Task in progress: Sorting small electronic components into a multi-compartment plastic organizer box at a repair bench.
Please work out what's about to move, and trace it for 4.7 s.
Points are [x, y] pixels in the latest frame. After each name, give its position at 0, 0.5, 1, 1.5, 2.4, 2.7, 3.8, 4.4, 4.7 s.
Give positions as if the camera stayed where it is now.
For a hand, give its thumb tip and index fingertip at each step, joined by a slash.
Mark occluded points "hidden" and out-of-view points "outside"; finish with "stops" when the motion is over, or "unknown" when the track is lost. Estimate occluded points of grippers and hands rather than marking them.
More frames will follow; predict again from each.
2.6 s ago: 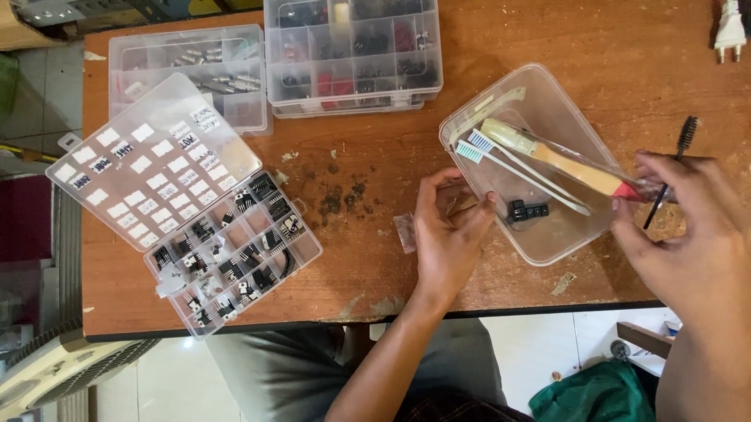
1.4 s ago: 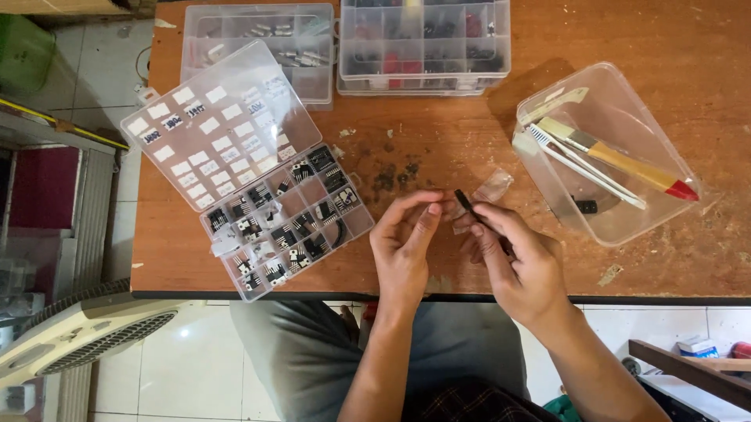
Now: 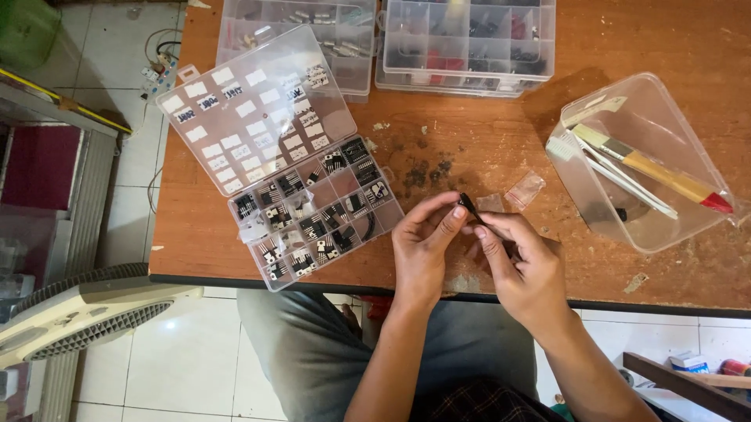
thin black spoolie brush: [483, 223] [488, 229] [486, 230] [481, 227] [551, 234] [623, 246] outside [650, 154] [633, 162]
small black IC chip: [459, 205] [458, 208] [455, 210] [450, 211] [390, 210] stops
left hand: [462, 211]/[459, 194] [457, 214]/[448, 199] [454, 216]/[444, 202] [448, 217]/[430, 214] [367, 220]/[384, 201] [481, 230]/[479, 210] [632, 219]/[641, 209] [589, 188]/[614, 197] [563, 191]/[603, 200]
right hand: [481, 227]/[474, 214] [487, 235]/[479, 222] [483, 229]/[476, 223] [479, 229]/[472, 226] [538, 243]/[541, 222] [610, 254]/[618, 237] [684, 234]/outside [658, 196]/[678, 149] [684, 196]/[664, 177]

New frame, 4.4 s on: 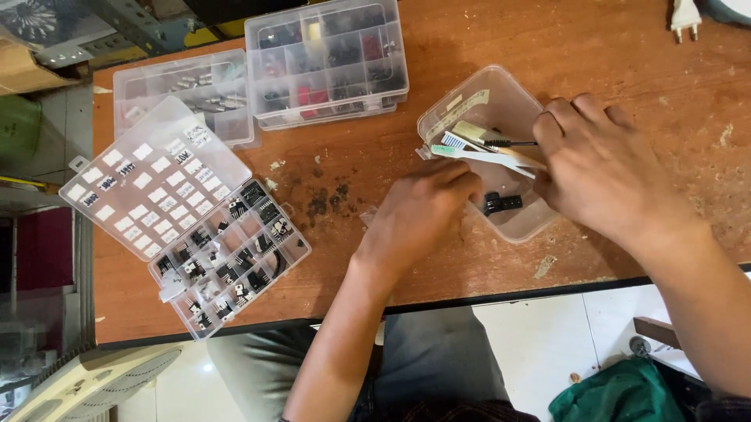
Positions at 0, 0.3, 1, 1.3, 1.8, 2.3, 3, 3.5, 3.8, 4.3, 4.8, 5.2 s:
thin black spoolie brush: [522, 143] [506, 155] [505, 147] [531, 112] [545, 113] [538, 118] [546, 110] [517, 162] [504, 177] [528, 172] [393, 204] [388, 180]
bunch of toothbrushes and paintbrush: [516, 156] [513, 165] [509, 142] [518, 117] [525, 115] [516, 118] [515, 110] [495, 157] [479, 196] [402, 220] stops
clear plastic tub: [502, 154] [502, 159] [505, 163] [511, 163] [487, 169] stops
small black IC chip: hidden hidden hidden hidden hidden hidden [494, 189] [401, 196] [381, 192] [361, 200] [349, 203] [352, 197]
left hand: [452, 195]/[469, 202] [432, 202]/[463, 205] [432, 206]/[460, 209] [448, 198]/[471, 204] [497, 198]/[505, 190] [490, 213]/[486, 199] [486, 194]/[488, 194] [400, 212]/[398, 191] [377, 207]/[374, 191] [357, 211]/[356, 200] [342, 209]/[346, 205] [345, 201]/[349, 201]
right hand: [539, 182]/[545, 133] [559, 179]/[537, 165] [568, 170]/[530, 157] [554, 140]/[559, 147] [546, 145]/[557, 149] [539, 146]/[556, 154] [538, 134]/[553, 140] [548, 169]/[540, 159] [522, 211]/[531, 178] [512, 216]/[545, 188] [398, 209]/[393, 217] [386, 184]/[384, 183]

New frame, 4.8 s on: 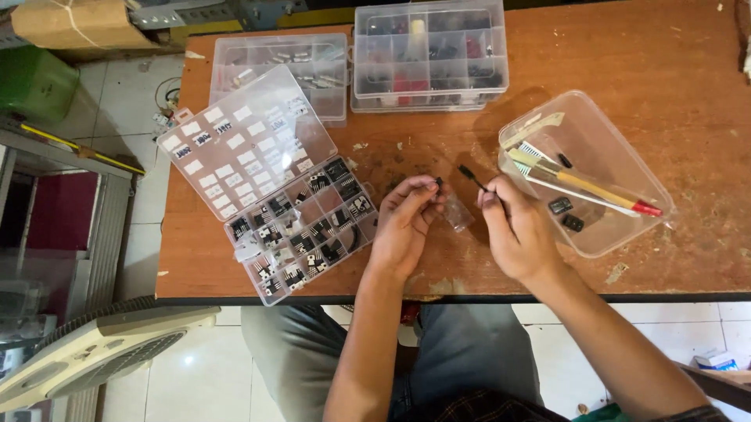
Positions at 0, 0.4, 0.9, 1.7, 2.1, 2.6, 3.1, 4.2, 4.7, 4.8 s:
thin black spoolie brush: [482, 188] [473, 168] [475, 177] [477, 175] [462, 174] [461, 183] stops
left hand: [432, 187]/[435, 184] [432, 181]/[436, 182] [437, 178]/[442, 171] [440, 175]/[440, 164] [431, 173]/[430, 164] [426, 175]/[419, 168] [425, 178]/[415, 174] [427, 181]/[416, 179] stops
right hand: [488, 192]/[480, 201] [471, 171]/[468, 170] [446, 185]/[447, 168] [451, 188]/[455, 178] [457, 181]/[455, 175] [463, 191]/[454, 185] [464, 193]/[455, 186] [459, 187]/[456, 184] stops

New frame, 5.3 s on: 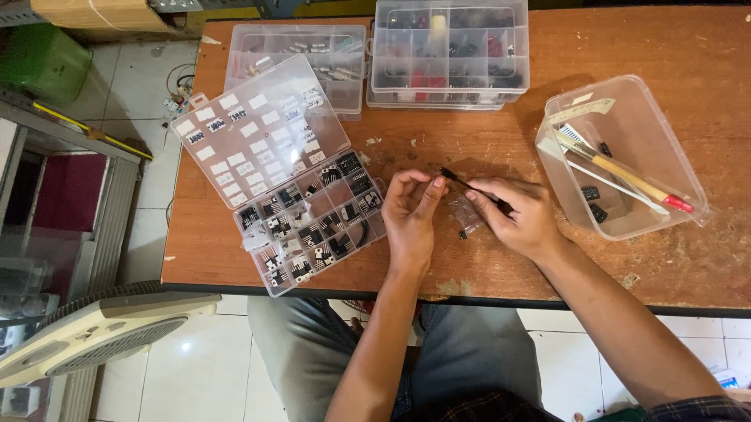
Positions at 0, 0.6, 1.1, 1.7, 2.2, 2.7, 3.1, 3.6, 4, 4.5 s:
thin black spoolie brush: [474, 189] [475, 187] [475, 187] [474, 191] [490, 194] [499, 190] [500, 186] [500, 184] [498, 183] [480, 188]
small black IC chip: [444, 177] [446, 177] [444, 177] [443, 178] [459, 181] [464, 185] [466, 180] [468, 180] [467, 183] [453, 179]
left hand: [437, 179]/[426, 179] [438, 180]/[426, 181] [436, 178]/[425, 182] [436, 180]/[423, 183] [454, 185]/[441, 185] [447, 186]/[446, 182] [461, 187]/[458, 170] [465, 189]/[461, 171] [466, 190]/[463, 174] [451, 185]/[448, 171]

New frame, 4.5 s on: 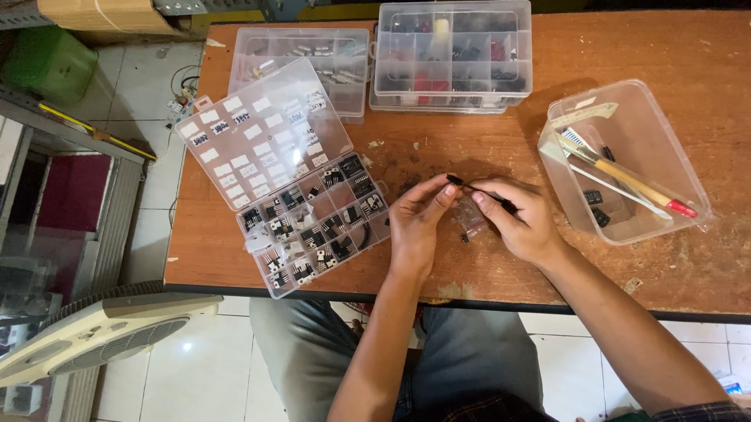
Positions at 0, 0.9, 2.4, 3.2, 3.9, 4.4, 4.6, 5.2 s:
left hand: [452, 189]/[449, 175] [451, 188]/[448, 173] [454, 188]/[451, 173] [453, 186]/[450, 173] [447, 185]/[447, 172] [449, 186]/[449, 172] [449, 187]/[446, 172] [449, 187]/[433, 174]

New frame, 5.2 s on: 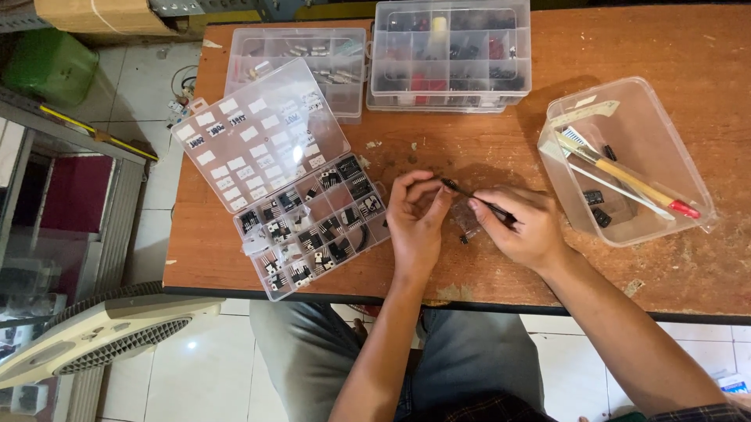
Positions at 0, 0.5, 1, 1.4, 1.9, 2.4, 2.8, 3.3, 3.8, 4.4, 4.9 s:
thin black spoolie brush: [476, 199] [480, 200] [482, 200] [485, 197] [485, 192] [477, 200] [483, 191] [479, 191] [483, 186] [483, 190] [586, 194]
small black IC chip: [447, 186] [449, 185] [449, 184] [449, 186] [451, 187] [449, 187] [451, 187] [464, 188] [468, 185] [456, 186] [450, 182]
left hand: [447, 188]/[430, 175] [447, 187]/[428, 178] [448, 186]/[426, 178] [447, 186]/[426, 179] [451, 188]/[428, 180] [447, 190]/[426, 182] [451, 187]/[429, 182] [458, 195]/[462, 185] [466, 192]/[463, 177] [453, 189]/[448, 175] [453, 194]/[447, 179]
right hand: [475, 198]/[469, 200] [477, 198]/[471, 203] [482, 202]/[479, 212] [482, 200]/[482, 211] [482, 194]/[483, 207] [473, 196]/[470, 204] [477, 195]/[476, 197] [469, 196]/[470, 186] [475, 189]/[472, 187] [480, 191]/[472, 190] [549, 189]/[539, 162]

